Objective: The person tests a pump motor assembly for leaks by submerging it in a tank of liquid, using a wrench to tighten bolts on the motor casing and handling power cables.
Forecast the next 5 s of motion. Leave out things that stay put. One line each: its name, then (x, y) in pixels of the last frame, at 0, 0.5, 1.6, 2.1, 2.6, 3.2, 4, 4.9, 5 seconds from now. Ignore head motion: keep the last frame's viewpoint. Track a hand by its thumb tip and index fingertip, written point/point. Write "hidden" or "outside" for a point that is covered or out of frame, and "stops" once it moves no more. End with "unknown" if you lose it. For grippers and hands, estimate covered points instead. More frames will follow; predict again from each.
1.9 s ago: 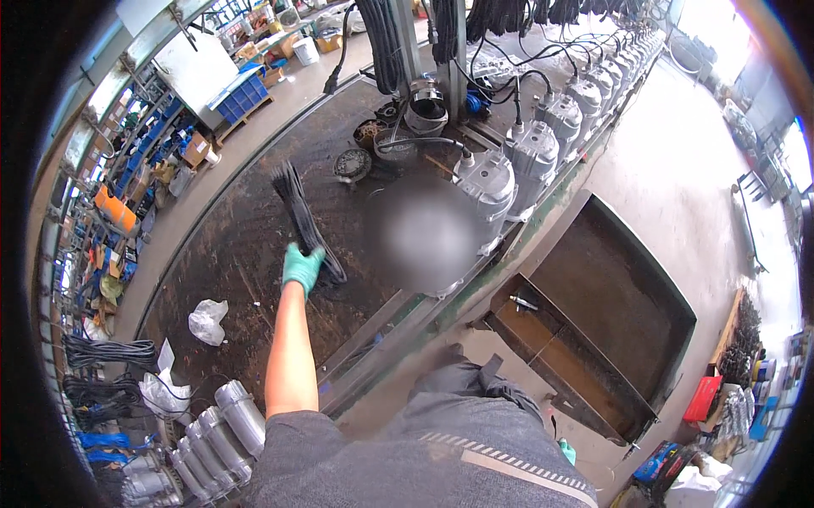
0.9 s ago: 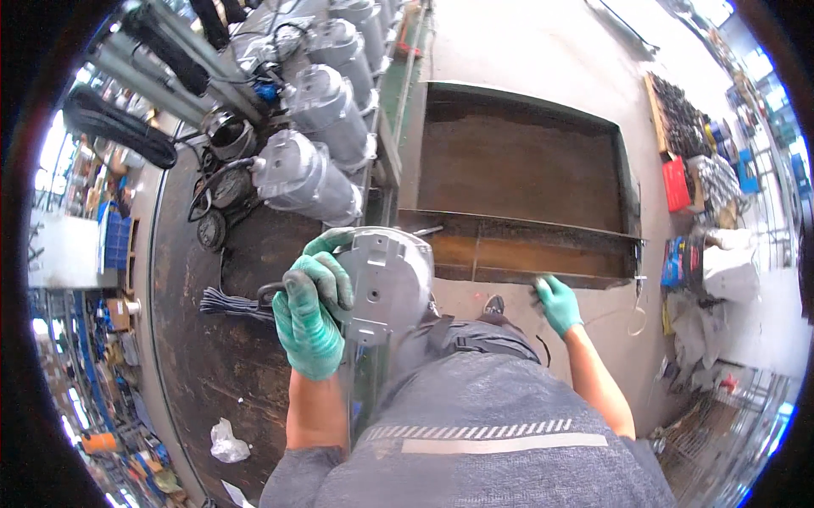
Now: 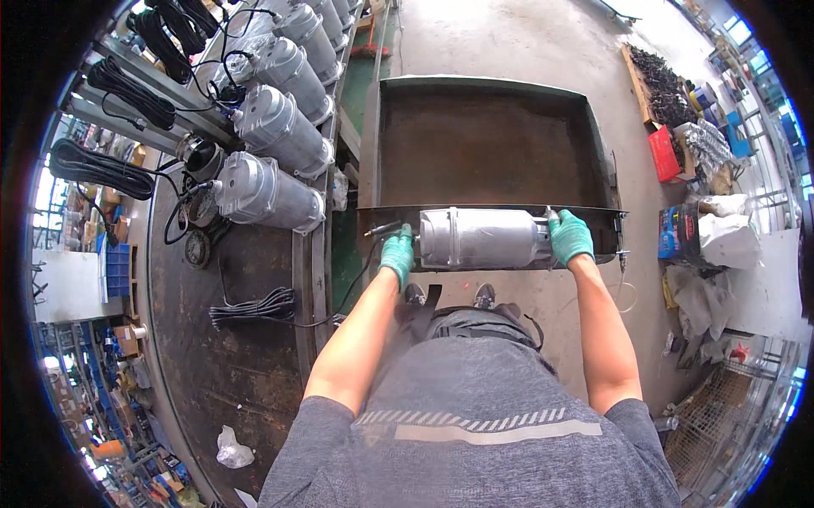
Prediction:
silver pump motor: (483, 239) (477, 237) (466, 237) (466, 235) (474, 235) stops
short metal valve fitting: hidden hidden (597, 238) (553, 236) (547, 225) stops
left hand: (401, 224)/(411, 236) (436, 246)/(420, 216) (429, 244)/(417, 210) (434, 244)/(419, 212) stops
right hand: (551, 212)/(558, 223) (574, 217)/(565, 229) (609, 246)/(610, 237) (563, 250)/(561, 241) (562, 246)/(559, 238) (553, 241)/(565, 240) (553, 239)/(564, 233) (556, 234)/(567, 234) (558, 233)/(566, 232)

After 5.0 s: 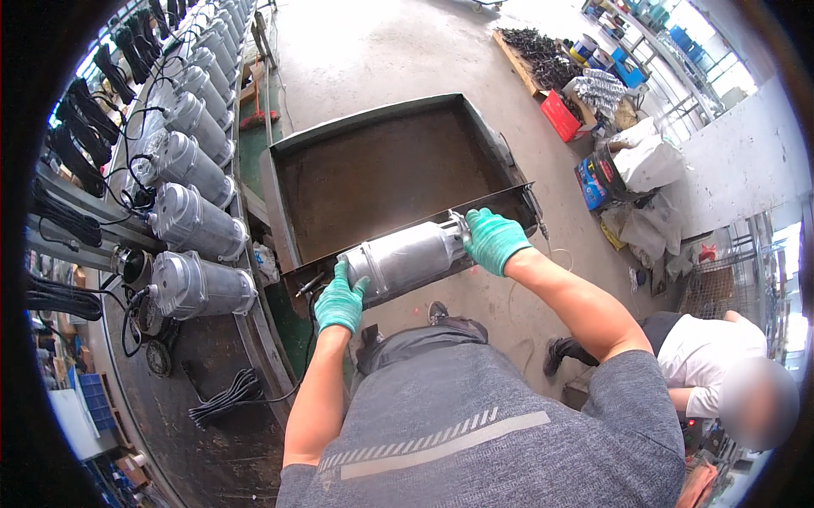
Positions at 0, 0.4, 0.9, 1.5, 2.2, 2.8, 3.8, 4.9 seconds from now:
left hand: (365, 281)/(341, 258) (365, 281)/(341, 258) (365, 281)/(341, 257) (365, 280)/(342, 257) (365, 281)/(342, 258) (363, 282)/(339, 260) (346, 281)/(329, 256) (355, 287)/(331, 264)
right hand: (467, 228)/(475, 224) (470, 232)/(477, 225) (467, 239)/(478, 231) (468, 232)/(479, 226) (473, 236)/(480, 231) (466, 238)/(462, 228) (448, 238)/(447, 230) (455, 249)/(445, 235)

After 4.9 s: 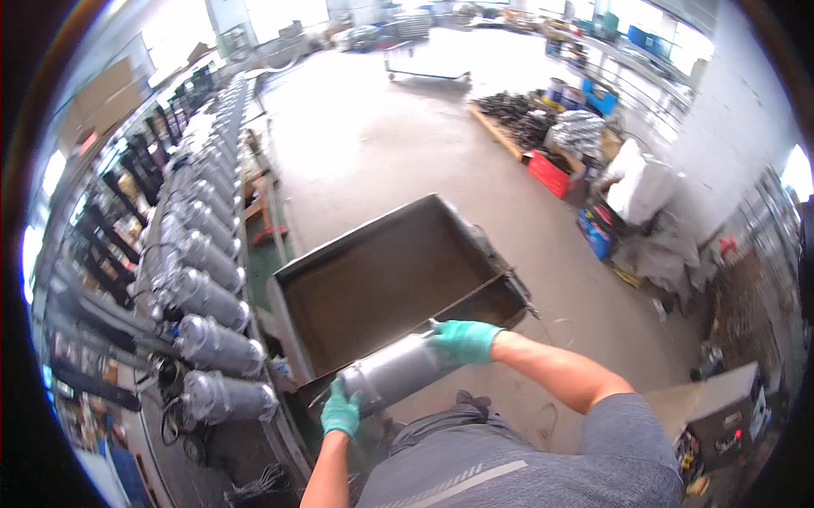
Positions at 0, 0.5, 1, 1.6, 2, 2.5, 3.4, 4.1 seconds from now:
short metal valve fitting: hidden (437, 331) (436, 332) (440, 335) (432, 333) (430, 337) (440, 331) (458, 349)
air nozzle with clear hose: (533, 311) (533, 311) (533, 311) (533, 311) (533, 311) (515, 289) (446, 335) (460, 347)
right hand: (440, 354)/(429, 343) (430, 341)/(440, 319) (459, 340)/(429, 338) (449, 344)/(445, 334) (438, 348)/(443, 329) (515, 298)/(529, 293) (446, 345)/(444, 330) (454, 353)/(456, 346)

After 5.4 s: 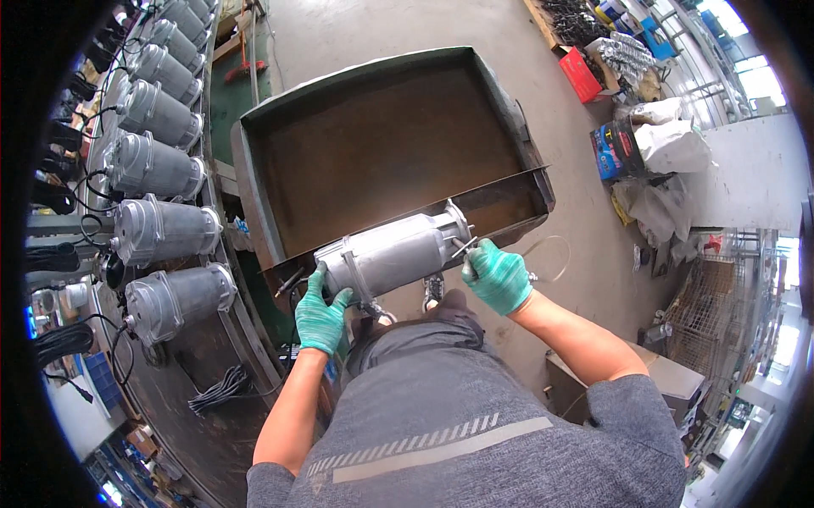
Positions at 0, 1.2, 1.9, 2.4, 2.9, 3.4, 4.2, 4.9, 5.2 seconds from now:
silver pump motor: (385, 255) (384, 251) (393, 254) (395, 252) (400, 250) (402, 249) (401, 247) (390, 253) (393, 252)
short metal valve fitting: (464, 248) (456, 238) (446, 207) (465, 197) (479, 192) (485, 193) (478, 195) (455, 205) (456, 206)
metal tube valve fitting: (290, 282) (290, 282) (290, 282) (290, 282) (298, 286) (321, 291) (320, 289) (318, 294) (323, 286)
air nozzle with clear hose: (478, 250) hidden (552, 222) stops
left hand: (349, 293)/(321, 262) (341, 287)/(314, 258) (343, 273)/(317, 252) (282, 281)/(271, 273) (292, 286)/(293, 284) (311, 280)/(317, 287) (320, 293)/(307, 267) (318, 292)/(321, 273) (323, 283)/(325, 281)
right hand: (468, 261)/(473, 257) (498, 213)/(501, 189) (440, 223)/(458, 214) (449, 217)/(460, 204) (458, 214)/(458, 201) (459, 212)/(462, 199) (457, 210)/(459, 197) (448, 221)/(459, 210) (448, 221)/(461, 210)

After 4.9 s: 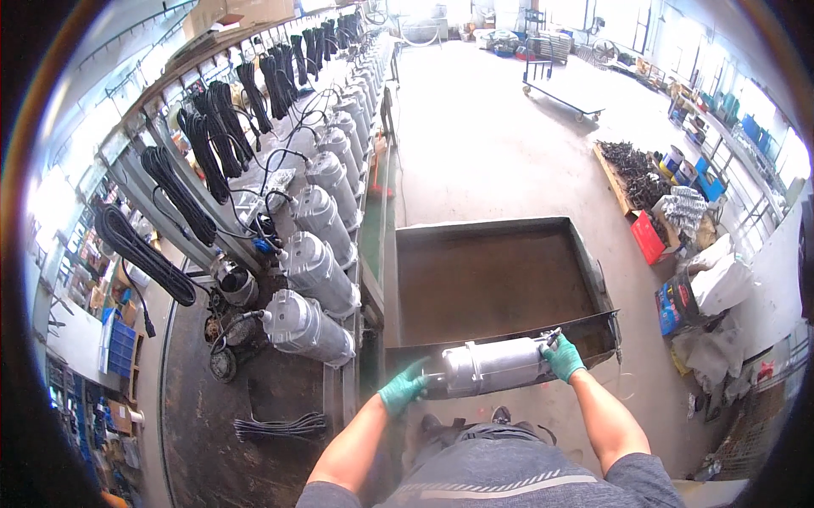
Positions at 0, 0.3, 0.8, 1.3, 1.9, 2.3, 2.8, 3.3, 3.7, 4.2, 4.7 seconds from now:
air nozzle with clear hose: (618, 354) (618, 354) (618, 354) (618, 354) (618, 354) (618, 354) (618, 354) (621, 359) (577, 330) (568, 365) (548, 343)
air nozzle with dark hose: hidden hidden hidden hidden hidden hidden hidden (389, 382) (461, 373) (403, 394) (403, 396)
left hand: (431, 377)/(433, 366) (433, 374)/(431, 376) (422, 378)/(419, 373) (432, 382)/(426, 368) (423, 379)/(414, 377) (418, 381)/(416, 378) (422, 380)/(412, 369) (399, 384)/(390, 374) (473, 377)/(461, 357) (385, 372)/(394, 371) (396, 365)/(403, 373)
right hand: (541, 348)/(550, 341) (542, 348)/(551, 342) (541, 347)/(550, 345) (540, 347)/(552, 344) (539, 347)/(551, 343) (539, 352)/(553, 348) (539, 354)/(552, 347) (618, 353)/(625, 354) (569, 369)/(567, 364) (553, 372)/(560, 357) (545, 351)/(545, 334)

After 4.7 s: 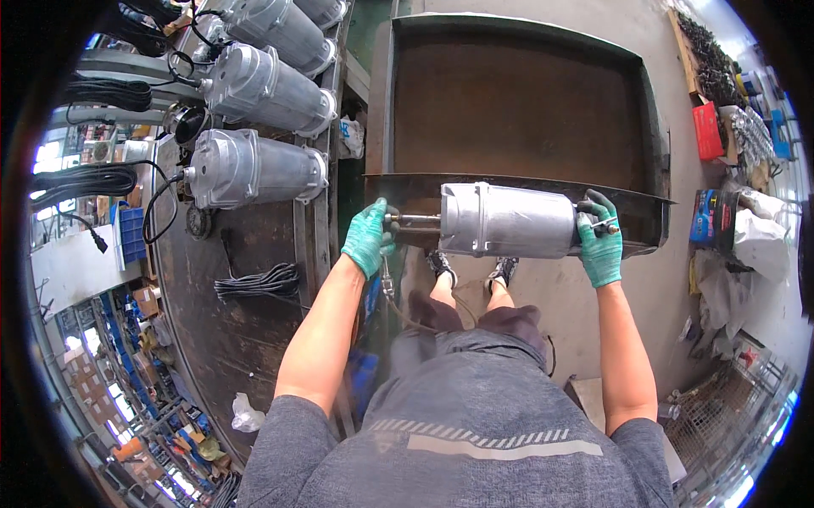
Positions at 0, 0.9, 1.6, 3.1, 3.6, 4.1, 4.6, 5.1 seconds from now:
short metal valve fitting: (603, 224) (605, 227) (602, 226) (587, 213) (584, 212) (587, 211) (592, 212) (583, 208)
air nozzle with clear hose: (588, 210) (586, 210) (586, 207) (624, 238) (606, 225) (646, 228) (659, 252) hidden
left hand: (378, 199)/(388, 210) (391, 202)/(397, 214) (387, 200)/(394, 213) (503, 255)/(509, 189) (504, 257)/(510, 192) (502, 256)/(508, 191) (503, 252)/(511, 189) (392, 259)/(372, 247)
right hand: (580, 219)/(587, 195) (586, 221)/(579, 204) (583, 218)/(577, 203) (610, 232)/(617, 221) (593, 229)/(602, 213) (637, 237)/(640, 217) (662, 204)/(667, 203) (597, 248)/(586, 214)

